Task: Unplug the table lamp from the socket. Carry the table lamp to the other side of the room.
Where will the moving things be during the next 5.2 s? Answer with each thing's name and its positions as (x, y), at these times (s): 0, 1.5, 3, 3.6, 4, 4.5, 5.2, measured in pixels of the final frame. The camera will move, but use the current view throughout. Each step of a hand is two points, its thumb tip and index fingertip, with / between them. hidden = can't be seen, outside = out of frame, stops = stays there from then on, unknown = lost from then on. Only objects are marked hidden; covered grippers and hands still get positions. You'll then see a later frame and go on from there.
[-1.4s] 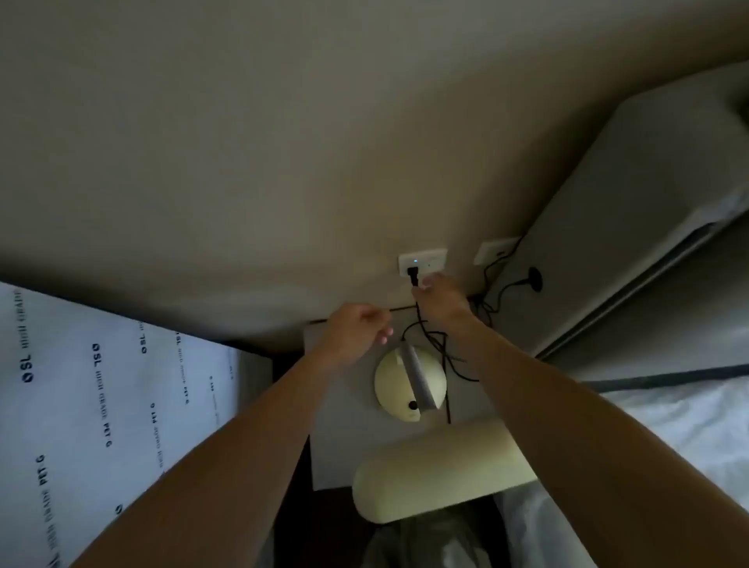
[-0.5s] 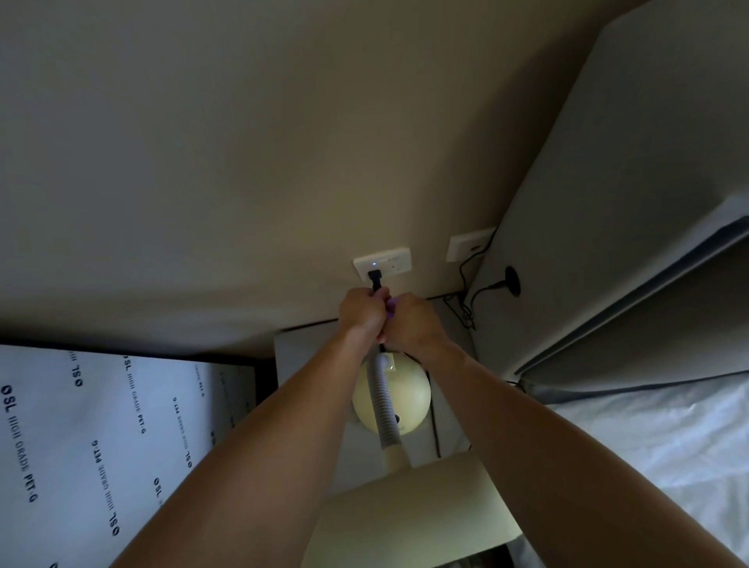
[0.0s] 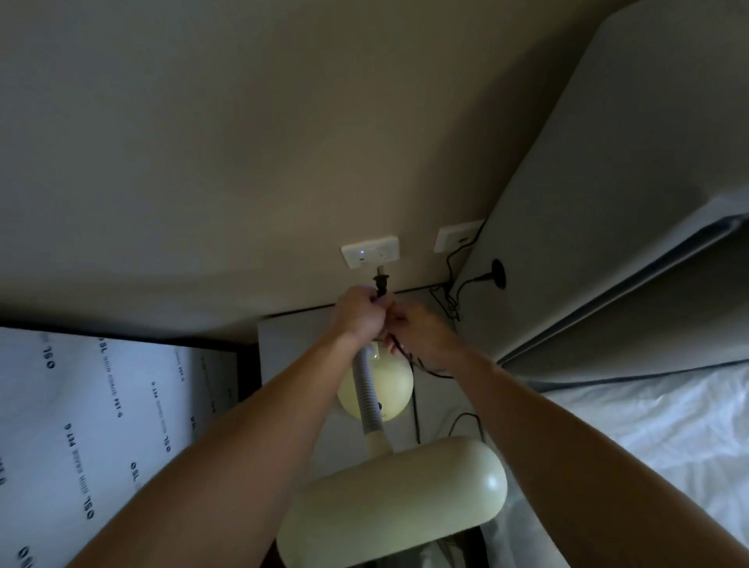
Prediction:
pale yellow gooseneck table lamp: (373, 424) (373, 424) (373, 430) (388, 428) outside outside hidden
black power plug with cord: (382, 281) outside (346, 392) (298, 389) outside hidden hidden
left hand: (391, 298)/(387, 316) outside (313, 384)/(317, 380) (307, 403)/(310, 402) outside unknown
right hand: (387, 325)/(383, 337) outside (344, 403)/(368, 374) (375, 492)/(394, 456) outside unknown

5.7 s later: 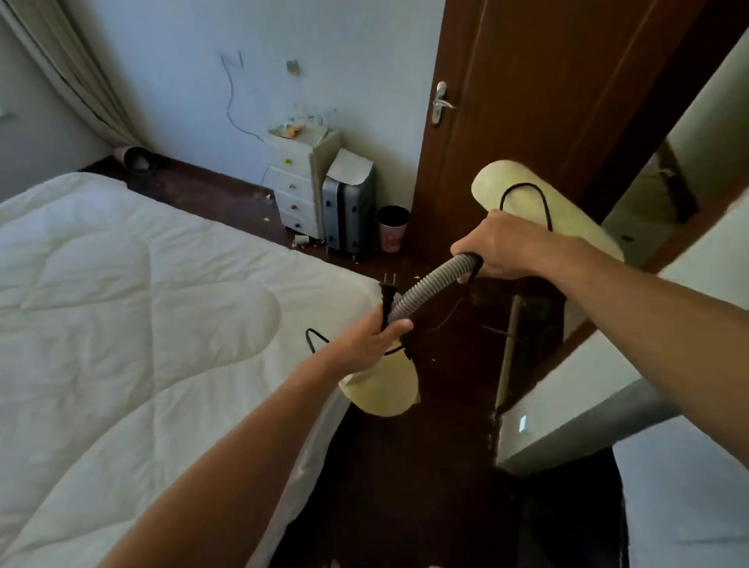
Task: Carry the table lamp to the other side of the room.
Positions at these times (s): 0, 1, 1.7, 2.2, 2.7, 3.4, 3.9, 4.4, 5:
pale yellow gooseneck table lamp: (431, 285) (427, 121) (335, 75) (265, 71) (203, 56) (103, 35) (24, 15) outside outside
black power plug with cord: (389, 292) (406, 128) (320, 82) (254, 78) (190, 60) (92, 41) (12, 20) outside outside
left hand: (410, 322)/(407, 328) (419, 145)/(416, 140) (334, 94)/(330, 94) (268, 93)/(267, 87) (200, 72)/(198, 69) (102, 49)/(100, 50) (21, 31)/(19, 29) outside outside
right hand: (456, 277)/(464, 269) (439, 118)/(442, 109) (346, 69)/(343, 67) (275, 66)/(272, 64) (216, 56)/(215, 51) (116, 32)/(111, 30) (39, 14)/(36, 10) outside outside

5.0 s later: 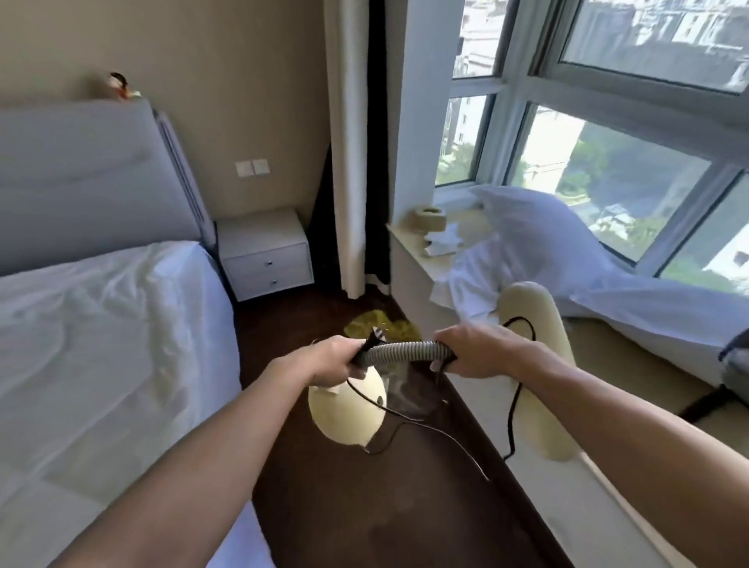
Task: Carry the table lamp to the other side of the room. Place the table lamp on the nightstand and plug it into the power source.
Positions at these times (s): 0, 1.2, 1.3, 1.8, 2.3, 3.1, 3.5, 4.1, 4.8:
pale yellow gooseneck table lamp: (406, 351) (259, 171) (253, 165) (255, 161) (258, 176) (233, 191) (239, 199) stops
black power plug with cord: (374, 338) (244, 169) (240, 160) (243, 157) (223, 162) (230, 180) (234, 186) (231, 171) (212, 107)
left hand: (363, 375)/(373, 364) (239, 174)/(241, 177) (233, 165)/(235, 168) (241, 160)/(239, 159) (218, 168)/(222, 167) (238, 183)/(237, 186) (241, 188)/(241, 193) (227, 170)/(229, 173) (214, 115)/(216, 114)
right hand: (439, 365)/(443, 358) (268, 170)/(269, 167) (262, 164)/(262, 164) (257, 158)/(260, 159) (254, 173)/(258, 175) (236, 175)/(236, 180) (246, 180)/(245, 184) (260, 169)/(258, 170) (212, 137)/(213, 143)

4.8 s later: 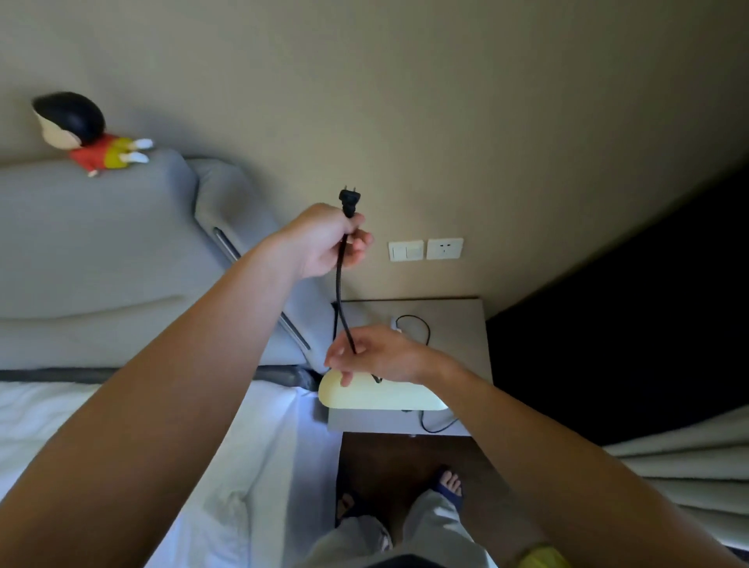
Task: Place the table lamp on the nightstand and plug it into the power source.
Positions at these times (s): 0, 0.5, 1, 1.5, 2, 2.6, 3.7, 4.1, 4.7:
black power plug with cord: (349, 200) (270, 188) (269, 248) (357, 141) (419, 186) (446, 249) stops
left hand: (353, 227)/(360, 224) (277, 214)/(282, 216) (286, 279)/(284, 282) (367, 169)/(375, 168) (423, 204)/(423, 212) (435, 266)/(447, 266) (446, 270)/(459, 260) (443, 265)/(449, 259) (447, 263)/(451, 252)
right hand: (328, 357)/(330, 362) (241, 413)/(231, 427) (397, 433)/(409, 451) (652, 248)/(663, 263) (534, 252)/(530, 253) (447, 262)/(440, 262) (446, 251)/(439, 262) (445, 253)/(435, 260) (445, 248)/(443, 252)

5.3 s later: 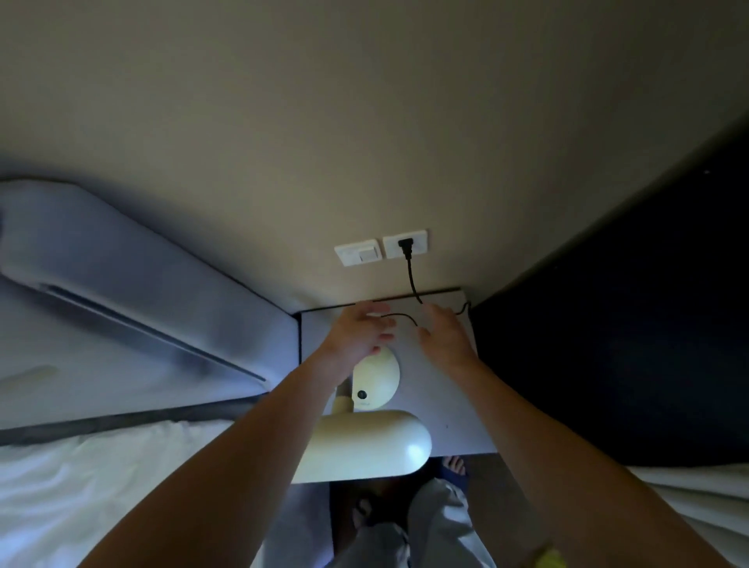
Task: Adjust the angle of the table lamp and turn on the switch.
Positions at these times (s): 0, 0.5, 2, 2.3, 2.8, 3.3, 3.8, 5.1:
pale yellow gooseneck table lamp: (346, 410) (346, 410) (327, 426) (320, 432) (315, 440) (311, 480) stops
left hand: (389, 323)/(392, 311) (313, 406)/(320, 393) (376, 406)/(355, 374) (380, 405)/(355, 372) (379, 402)/(354, 371) (378, 406)/(355, 375) (365, 411)/(345, 385) (365, 414)/(345, 385)
right hand: (422, 330)/(425, 309) (346, 452)/(345, 419) (313, 477)/(311, 431) (296, 479)/(304, 427) (282, 448)/(300, 398) (304, 499)/(315, 487) (365, 422)/(364, 396) (365, 420)/(361, 392)

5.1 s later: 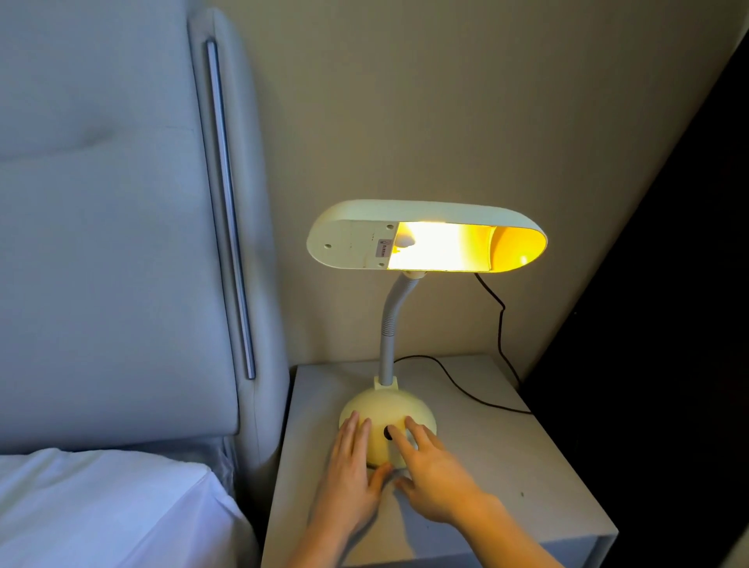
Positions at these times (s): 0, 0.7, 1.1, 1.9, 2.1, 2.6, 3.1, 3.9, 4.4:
left hand: (395, 459)/(365, 411) (391, 458)/(365, 411) (391, 459)/(366, 413) (393, 459)/(367, 413) (393, 459)/(367, 414) (392, 462)/(366, 413) (392, 462)/(365, 414) (394, 464)/(365, 415) (376, 475)/(355, 418)
right hand: (393, 472)/(389, 420) (389, 465)/(388, 422) (393, 463)/(388, 423) (401, 464)/(388, 426) (403, 463)/(388, 427) (407, 476)/(392, 423) (401, 473)/(391, 420) (399, 472)/(392, 423) (409, 491)/(394, 430)

